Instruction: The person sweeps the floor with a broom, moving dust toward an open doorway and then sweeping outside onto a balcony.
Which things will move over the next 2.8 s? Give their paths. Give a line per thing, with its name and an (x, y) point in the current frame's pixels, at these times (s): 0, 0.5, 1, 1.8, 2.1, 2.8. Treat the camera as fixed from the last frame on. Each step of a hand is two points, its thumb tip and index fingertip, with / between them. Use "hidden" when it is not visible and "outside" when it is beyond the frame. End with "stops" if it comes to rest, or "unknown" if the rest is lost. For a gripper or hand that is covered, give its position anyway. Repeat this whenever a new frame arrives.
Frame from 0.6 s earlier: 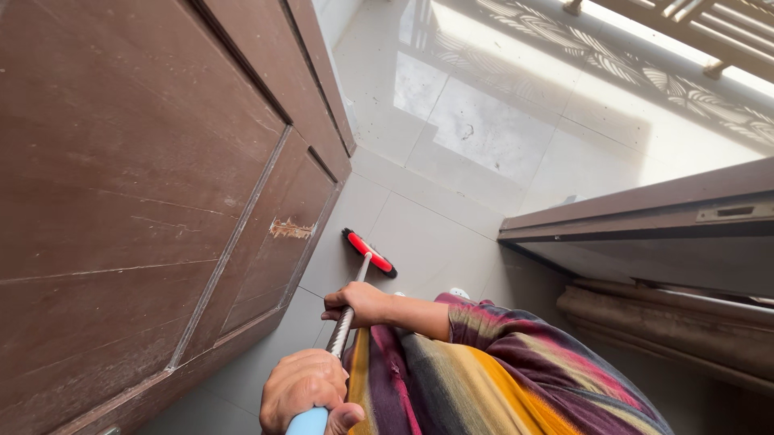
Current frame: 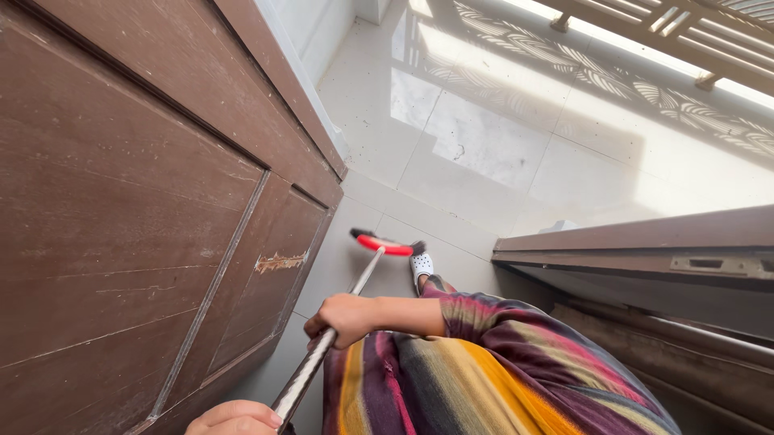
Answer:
broom with red head and blue grip: (336, 321) (355, 223) (355, 146) (365, 79) (378, 73) (378, 69)
left hand: (285, 432)/outside (357, 257)/(341, 271) (376, 147)/(348, 143) (418, 50)/(386, 58) (410, 33)/(381, 44) (442, 27)/(414, 36)
right hand: (321, 343)/(326, 335) (343, 233)/(355, 226) (340, 165)/(352, 162) (369, 127)/(375, 122) (365, 112)/(372, 111) (377, 121)/(382, 117)

